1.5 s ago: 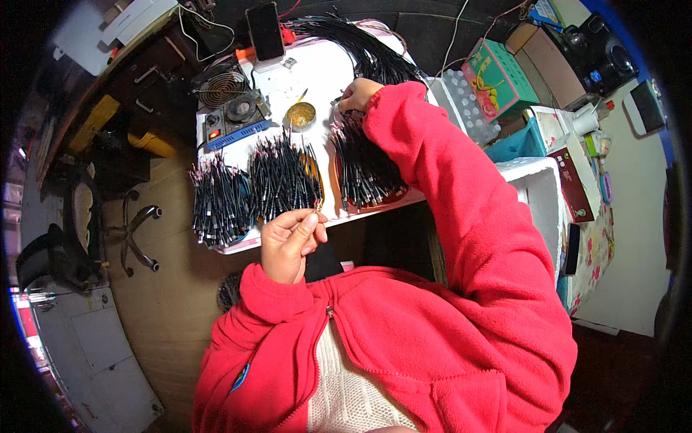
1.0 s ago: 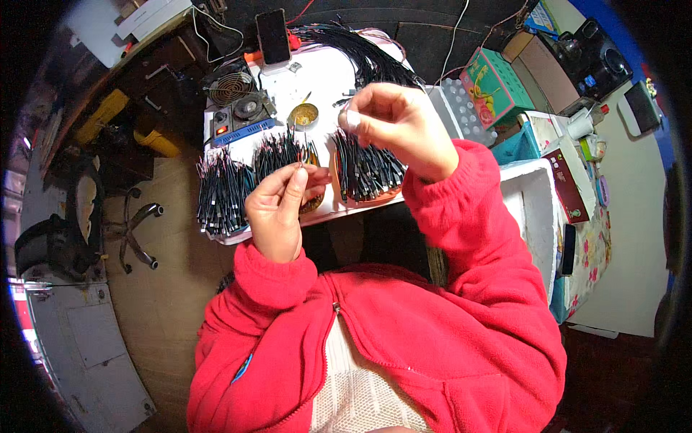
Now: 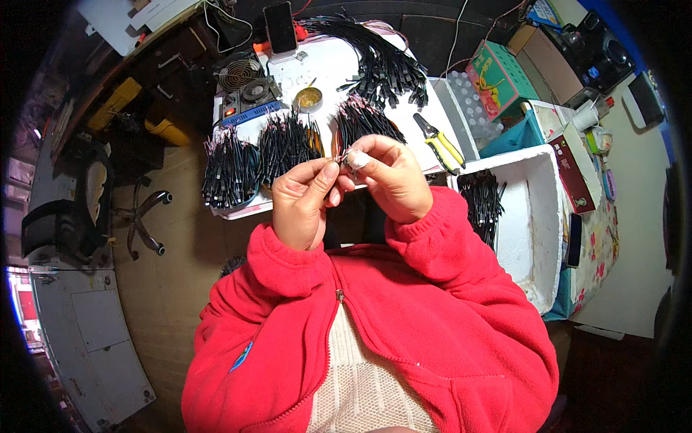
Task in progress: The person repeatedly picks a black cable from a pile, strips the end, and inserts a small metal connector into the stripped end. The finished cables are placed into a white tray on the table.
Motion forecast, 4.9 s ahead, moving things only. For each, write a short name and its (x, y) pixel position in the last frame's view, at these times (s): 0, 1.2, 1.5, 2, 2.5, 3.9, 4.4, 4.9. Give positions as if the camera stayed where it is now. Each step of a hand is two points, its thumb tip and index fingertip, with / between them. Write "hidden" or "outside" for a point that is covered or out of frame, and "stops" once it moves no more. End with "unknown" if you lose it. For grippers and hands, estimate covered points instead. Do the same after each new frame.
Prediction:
bunch of short black cables: (338, 163) (342, 156) (334, 151) (314, 141) (309, 117) (337, 134) (340, 173) (347, 189)
long black USB cable: hidden hidden (387, 68) (391, 46) (320, 206) (370, 255) (362, 231) (359, 236)
left hand: (330, 167)/(343, 162) (337, 158)/(349, 161) (332, 154)/(341, 160) (314, 139)/(325, 144) (300, 112)/(313, 122) (328, 141)/(328, 129) (329, 175)/(343, 181) (341, 195)/(354, 194)
right hand: (356, 156)/(351, 154) (356, 145)/(350, 149) (385, 67)/(392, 67) (390, 50)/(400, 53) (336, 230)/(338, 224) (353, 140)/(354, 122) (358, 170)/(349, 162) (358, 173)/(347, 164)

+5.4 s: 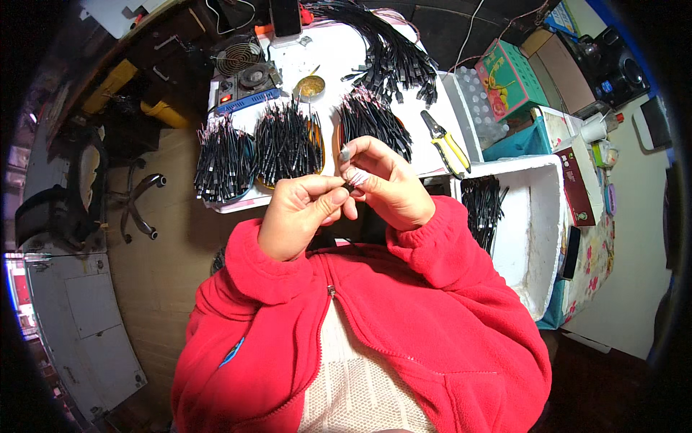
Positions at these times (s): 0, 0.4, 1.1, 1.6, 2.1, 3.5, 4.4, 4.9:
bunch of short black cables: (348, 187) (341, 186) (337, 210) (348, 211) (347, 215) (342, 231) (345, 228) (338, 222)
long black USB cable: (348, 240) (341, 242) (343, 250) (349, 246) (350, 252) (351, 260) hidden hidden
left hand: (342, 190)/(355, 196) (338, 189)/(350, 194) (330, 215)/(338, 226) (342, 218)/(347, 224) (340, 218)/(342, 215) (333, 230)/(341, 229) (336, 226)/(344, 224) (325, 222)/(336, 218)
right hand: (355, 177)/(348, 155) (345, 179)/(341, 155) (375, 187)/(380, 178) (361, 217)/(362, 205) (361, 225)/(365, 208) (358, 234)/(356, 227) (359, 228)/(361, 214) (361, 218)/(359, 206)

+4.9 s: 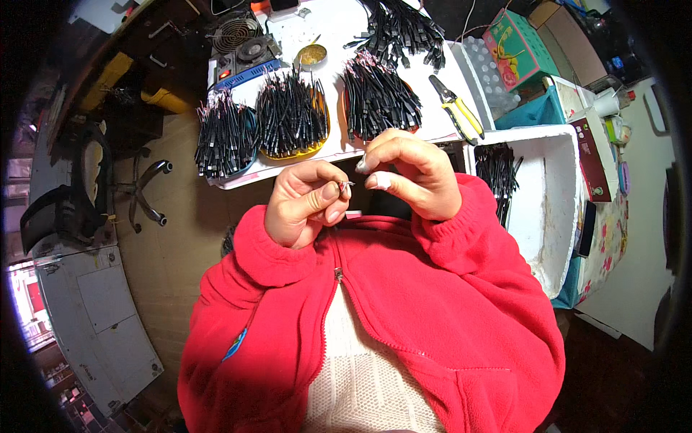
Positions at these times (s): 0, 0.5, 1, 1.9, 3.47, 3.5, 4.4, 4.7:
bunch of short black cables: (345, 187) (359, 201) (363, 187) (272, 171) (283, 185) (283, 185) (288, 170) (275, 67)
left hand: (330, 188)/(342, 183) (348, 204)/(357, 198) (356, 189)/(365, 183) (310, 55)/(308, 54) (242, 60)/(241, 56) (243, 59)/(242, 55) (243, 51)/(241, 47) (271, 70)/(271, 65)
right hand: (370, 182)/(367, 169) (367, 192)/(365, 186) (371, 189)/(375, 177) (392, 156)/(390, 157) (374, 174)/(375, 175) (374, 173)/(375, 174) (376, 178)/(376, 179) (343, 146)/(339, 122)

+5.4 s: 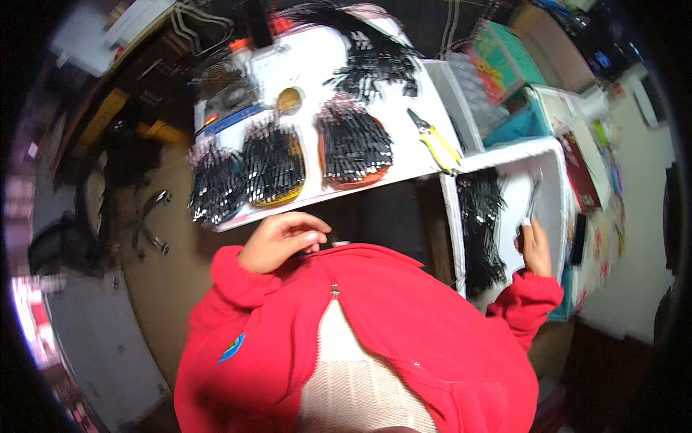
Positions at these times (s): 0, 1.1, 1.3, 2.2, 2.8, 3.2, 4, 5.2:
bunch of short black cables: (533, 200) (487, 193) (489, 194) hidden hidden hidden hidden hidden
short black cable with silver plug: hidden (212, 159) (183, 146) (279, 204) (260, 190) (257, 200) (288, 204) (313, 202)
short black cable: hidden hidden hidden hidden (313, 131) (311, 138) (291, 209) (315, 202)
left hand: (316, 237)/(325, 231) (208, 152)/(207, 155) (188, 152)/(190, 151) (271, 204)/(281, 201) (254, 184)/(261, 179) (250, 181)/(255, 174) (278, 184)/(287, 171) (314, 206)/(323, 205)
right hand: (524, 225)/(519, 233) (478, 203)/(486, 209) (478, 206)/(489, 211) (282, 185)/(283, 187) (309, 132)/(323, 130) (306, 122)/(313, 124) (289, 204)/(298, 192) (318, 188)/(310, 195)

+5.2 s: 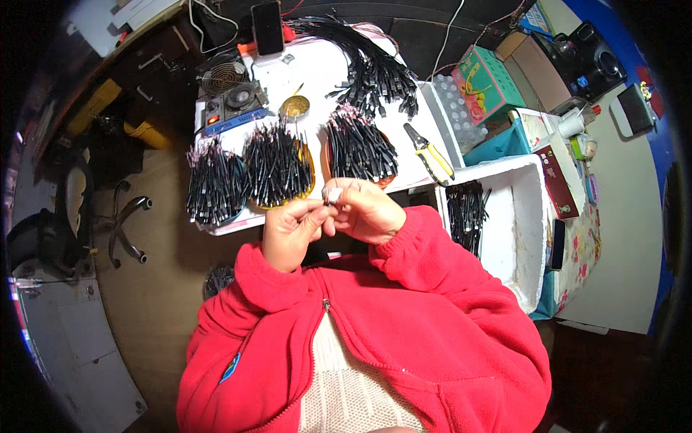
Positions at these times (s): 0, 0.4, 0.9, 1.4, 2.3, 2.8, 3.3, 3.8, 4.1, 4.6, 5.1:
short black cable with silver plug: (327, 206) (317, 190) (323, 186) (333, 197) (350, 194) (354, 199) (326, 173) (312, 147) (316, 149) (314, 146) (308, 148)
short black cable: (329, 206) (318, 190) (324, 189) (334, 199) (351, 195) (355, 199) (327, 174) (313, 147) (317, 149) (315, 146) (309, 148)
short black cable: hidden (369, 143) (350, 171) (339, 197) (352, 195) (356, 199) (328, 173) (314, 147) (318, 149) (315, 146) (310, 148)
left hand: (327, 209)/(335, 210) (312, 186)/(324, 187) (319, 151)/(331, 148) (336, 171)/(348, 166) (343, 197)/(355, 196) (346, 200)/(358, 201) (320, 173)/(333, 179) (307, 148)/(321, 156) (312, 152)/(327, 159) (312, 148)/(323, 153) (305, 150)/(316, 153)
right hand: (333, 192)/(324, 199) (373, 141)/(380, 138) (358, 169)/(367, 168) (347, 204)/(357, 197) (369, 186)/(363, 183) (372, 185)/(366, 186) (352, 124)/(346, 125) (326, 126)/(320, 129) (329, 131)/(325, 140) (365, 66)/(373, 65) (362, 71)/(379, 64)

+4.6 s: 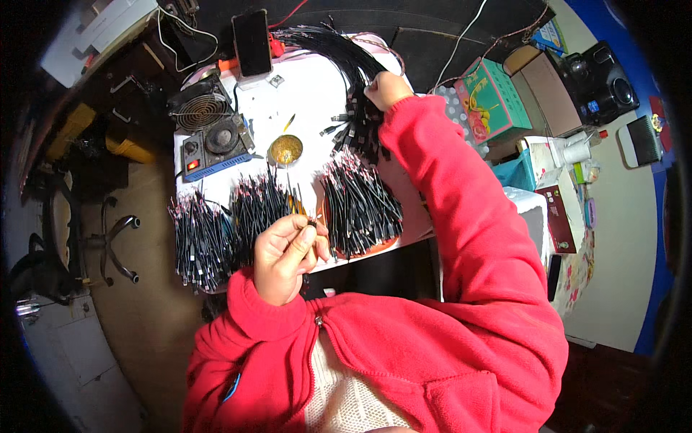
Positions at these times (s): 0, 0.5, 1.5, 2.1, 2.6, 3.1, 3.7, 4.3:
short black cable with silver plug: (311, 225) (304, 220) (331, 240) (304, 281) (322, 303) (347, 290) (344, 263) (352, 280)
short black cable: (313, 225) (305, 220) (334, 242) (306, 283) (324, 306) (348, 290) (345, 263) (353, 280)
short black cable: (314, 225) (307, 220) (335, 242) (308, 283) (326, 306) (349, 290) (346, 263) (354, 280)
long black USB cable: (368, 87) (367, 86) (381, 143) (317, 308) (351, 248) (350, 292) (350, 261) (355, 278)
left hand: (310, 229)/(322, 231) (301, 225)/(314, 227) (317, 195)/(336, 191) (310, 238)/(320, 239) (320, 283)/(332, 280) (340, 289)/(352, 291) (339, 266)/(351, 260) (346, 285)/(357, 284)
right hand: (366, 90)/(375, 87) (361, 91)/(380, 81) (390, 190)/(399, 184) (337, 324)/(339, 318) (383, 252)/(368, 238) (402, 243)/(396, 232) (371, 268)/(371, 244) (372, 277)/(369, 271)

